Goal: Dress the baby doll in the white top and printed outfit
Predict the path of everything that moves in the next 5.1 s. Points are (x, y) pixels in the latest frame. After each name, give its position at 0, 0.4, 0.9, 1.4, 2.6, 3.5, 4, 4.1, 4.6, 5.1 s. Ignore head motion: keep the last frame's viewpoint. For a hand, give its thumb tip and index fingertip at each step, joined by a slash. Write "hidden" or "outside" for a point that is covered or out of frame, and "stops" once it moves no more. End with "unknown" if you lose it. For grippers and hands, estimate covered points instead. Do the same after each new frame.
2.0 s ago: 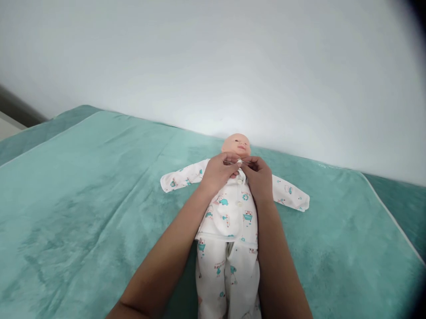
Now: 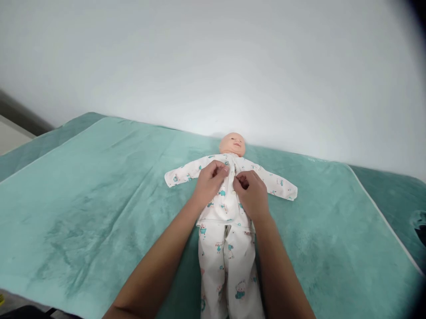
left hand: (228, 169)/(228, 173) (235, 174)/(234, 176) (232, 177)/(234, 177) (236, 175)/(236, 178) (234, 174)/(236, 177) (232, 177)/(239, 171) (233, 176)/(236, 172) (233, 175)/(236, 173) (226, 184)/(229, 189) (220, 191)/(219, 195)
right hand: (236, 181)/(237, 181) (237, 183)/(240, 182) (241, 177)/(241, 178) (240, 177)/(240, 177) (237, 178)/(239, 173) (238, 177)/(239, 173) (235, 180)/(237, 173) (235, 180)/(237, 172) (227, 200)/(234, 194) (244, 197)/(245, 201)

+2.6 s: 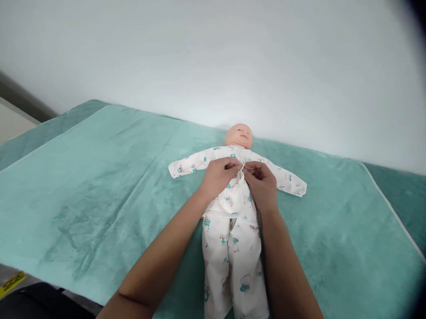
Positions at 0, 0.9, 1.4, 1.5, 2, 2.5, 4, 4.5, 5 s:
left hand: (242, 167)/(244, 170) (240, 170)/(247, 163) (241, 168)/(244, 164) (241, 168)/(244, 165) (234, 176)/(236, 182) (227, 183)/(226, 187) (242, 184)/(240, 191) stops
right hand: (244, 171)/(247, 166) (246, 170)/(247, 166) (242, 173)/(245, 165) (242, 173)/(244, 165) (234, 193)/(241, 188) (251, 190)/(253, 195) (247, 181)/(251, 193) (248, 182)/(252, 193) (241, 192)/(253, 187)

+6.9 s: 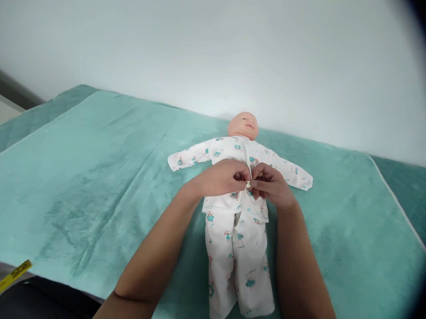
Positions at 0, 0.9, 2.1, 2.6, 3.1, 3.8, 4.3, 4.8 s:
left hand: (246, 185)/(248, 188) (244, 191)/(253, 180) (225, 155)/(228, 156) (222, 157)/(216, 165) (210, 151)/(208, 154) (175, 170)/(171, 169) (173, 169)/(173, 166) (166, 162)/(165, 160)
right hand: (249, 182)/(254, 180) (250, 179)/(254, 178) (250, 165)/(244, 152) (257, 160)/(256, 149) (266, 159)/(263, 153) unknown

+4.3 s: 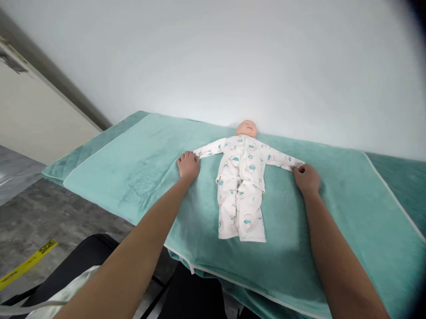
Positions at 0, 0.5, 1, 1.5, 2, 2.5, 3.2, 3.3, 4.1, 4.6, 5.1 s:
left hand: (196, 158)/(196, 157) (192, 152)/(191, 152) (193, 150)/(191, 150) (196, 155)/(194, 156) (214, 181)/(214, 173) (219, 184)/(216, 181) (213, 185)/(212, 188) (212, 185)/(212, 187) (223, 184)/(223, 185) (233, 242)/(232, 221) (224, 232)/(231, 223)
right hand: (297, 169)/(298, 171) (297, 166)/(298, 164) (300, 162)/(301, 160) (300, 167)/(299, 164) (279, 182)/(277, 177) (262, 193)/(264, 190) (266, 193)/(266, 197) (266, 193)/(266, 197) (259, 191)/(254, 185) (249, 246)/(253, 235) (265, 249)/(270, 256)

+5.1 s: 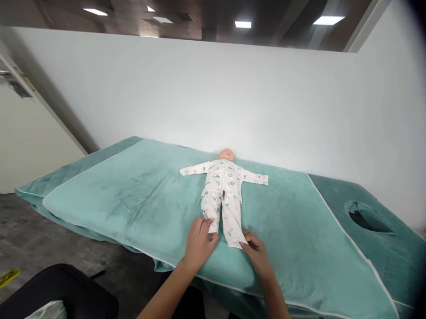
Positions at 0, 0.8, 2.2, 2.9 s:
left hand: (207, 232)/(213, 222) (209, 206)/(211, 195) (211, 235)/(220, 223) (205, 187)/(206, 178)
right hand: (239, 242)/(243, 249) (246, 214)/(246, 210) (234, 198)/(236, 208) (239, 188)/(242, 178)

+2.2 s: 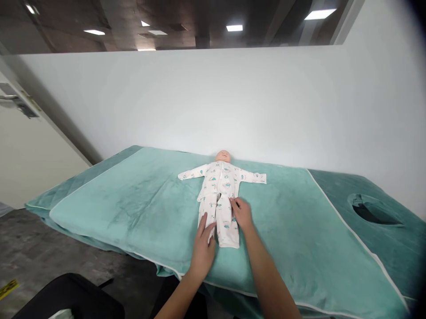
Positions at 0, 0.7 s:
left hand: (210, 238)/(218, 225) (202, 189)/(203, 181)
right hand: (231, 199)/(234, 208) (237, 189)/(240, 178)

